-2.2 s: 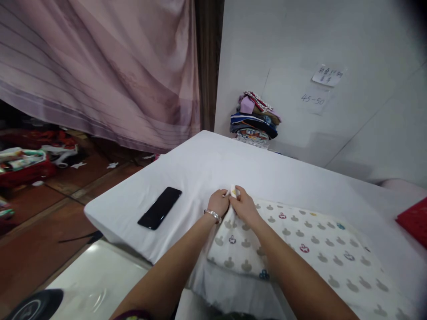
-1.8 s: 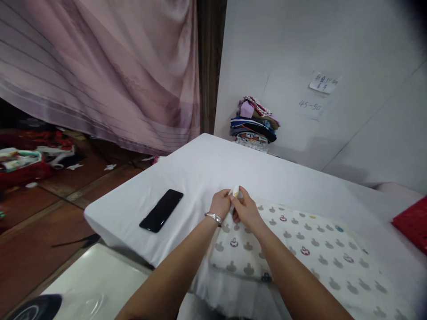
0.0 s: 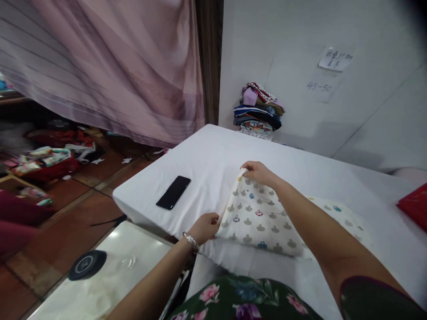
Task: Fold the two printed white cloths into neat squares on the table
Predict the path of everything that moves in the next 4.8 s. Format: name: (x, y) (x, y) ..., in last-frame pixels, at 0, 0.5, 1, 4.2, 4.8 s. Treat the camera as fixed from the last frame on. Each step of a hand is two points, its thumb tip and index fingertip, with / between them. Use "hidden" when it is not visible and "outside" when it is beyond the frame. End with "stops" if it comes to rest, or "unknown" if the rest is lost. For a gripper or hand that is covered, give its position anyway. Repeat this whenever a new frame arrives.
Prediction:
white cloth with mushroom print: (286, 224) (284, 223) (279, 221) (269, 215) (313, 226)
left hand: (223, 226)/(222, 227) (224, 230)/(222, 223) (213, 205)/(213, 208) unknown
right hand: (245, 175)/(241, 172) (242, 174)/(236, 169) (241, 174)/(234, 167) (274, 211)/(276, 197) (369, 215)/(321, 195)

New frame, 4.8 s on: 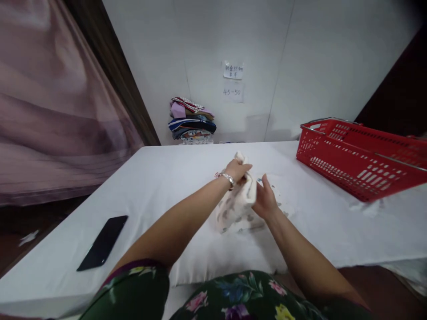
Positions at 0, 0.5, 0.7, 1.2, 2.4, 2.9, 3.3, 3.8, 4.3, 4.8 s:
white cloth with mushroom print: (242, 203) (253, 202) (252, 202) (252, 199) (253, 196) (226, 202) (223, 202) (225, 202) stops
left hand: (252, 165)/(247, 169) (231, 180)/(229, 178) (229, 193)/(222, 187) (235, 196)/(224, 188) (234, 201)/(224, 187) (203, 196)/(204, 186) (255, 194)/(246, 191) (249, 193)/(249, 193) (255, 192)/(248, 192) (250, 188)/(246, 188)
right hand: (263, 178)/(242, 176) (270, 192)/(262, 192) (269, 194)/(264, 180) (272, 192)/(274, 182) (277, 202)/(279, 201) (257, 213)/(256, 205) (255, 187)/(256, 191) (256, 187)/(257, 189) (261, 182)/(256, 183) (254, 193)/(256, 195)

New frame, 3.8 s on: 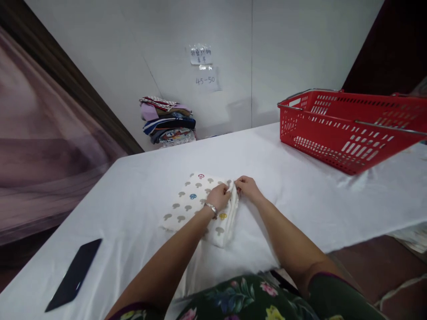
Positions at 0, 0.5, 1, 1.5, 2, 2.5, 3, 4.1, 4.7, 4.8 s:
white cloth with mushroom print: (202, 206) (203, 207) (204, 207) (205, 207) (211, 208) (208, 212) (212, 209) (206, 207) (201, 210) (205, 206)
left hand: (228, 192)/(228, 192) (234, 189)/(228, 190) (227, 187)/(224, 186) (240, 193)/(234, 189) (195, 194)/(189, 184) (210, 205)/(201, 193) (208, 204)/(201, 192) (164, 228)/(168, 220) (167, 226)/(166, 213) (165, 222)/(169, 209)
right hand: (235, 183)/(237, 186) (238, 177)/(235, 178) (235, 190)/(237, 192) (237, 183)/(237, 187) (238, 187)/(235, 186) (212, 185)/(209, 173) (201, 192)/(201, 182) (213, 238)/(197, 221) (223, 200)/(222, 185) (233, 187)/(237, 175)

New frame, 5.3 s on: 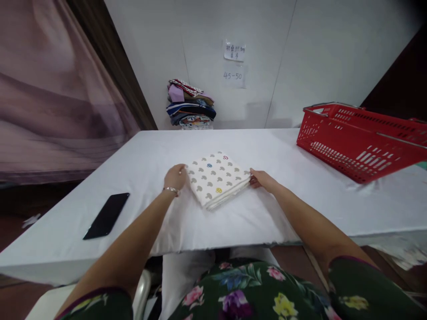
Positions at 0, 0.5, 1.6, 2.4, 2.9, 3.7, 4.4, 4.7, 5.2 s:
left hand: (185, 170)/(186, 166) (241, 185)/(239, 176) (243, 186)/(240, 179) (241, 181)/(241, 175) (236, 176)/(237, 173) (219, 155)/(222, 155) (217, 154)/(220, 155) (219, 155)/(222, 150) (186, 169)/(176, 169)
right hand: (249, 170)/(246, 176) (249, 184)/(247, 173) (246, 171)/(243, 171) (244, 176)/(244, 177) (241, 173)/(239, 175) (237, 179)/(234, 172) (239, 177)/(237, 173) (241, 176)/(241, 178) (243, 174)/(242, 170)

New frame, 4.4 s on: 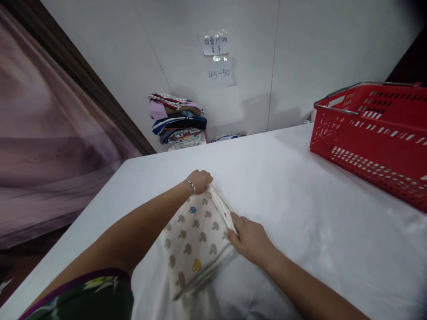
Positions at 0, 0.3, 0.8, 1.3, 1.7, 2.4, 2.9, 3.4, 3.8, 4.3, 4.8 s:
white cloth with mushroom print: (198, 240) (203, 237) (203, 232) (195, 206) (186, 211) (189, 212) (195, 209) stops
left hand: (205, 186)/(210, 186) (209, 186)/(213, 177) (164, 220)/(155, 217) (174, 187)/(167, 180) (218, 219)/(210, 211) (204, 190)/(201, 190) (192, 180)/(188, 175) (192, 177)/(189, 173) (193, 178)/(191, 174) (209, 177)/(206, 170) (211, 177)/(207, 171)
right hand: (231, 230)/(231, 217) (236, 225)/(238, 223) (238, 220)/(239, 206) (220, 259)/(219, 225) (225, 232)/(223, 227) (228, 190)/(224, 184) (223, 185)/(221, 180) (223, 184)/(224, 183) (228, 183)/(228, 182) stops

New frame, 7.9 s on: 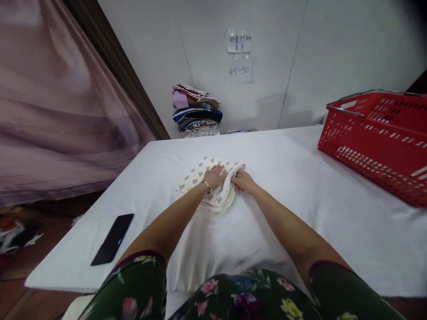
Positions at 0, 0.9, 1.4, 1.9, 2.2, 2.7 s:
left hand: (227, 173)/(223, 166) (226, 180)/(222, 172) (232, 171)/(229, 164) (233, 170)/(230, 164) (233, 171)/(230, 165) (230, 164)/(227, 160)
right hand: (230, 178)/(231, 174) (232, 187)/(239, 173) (239, 174)/(242, 168) (242, 171)/(240, 171) (241, 171)/(239, 171) (245, 170)/(244, 172)

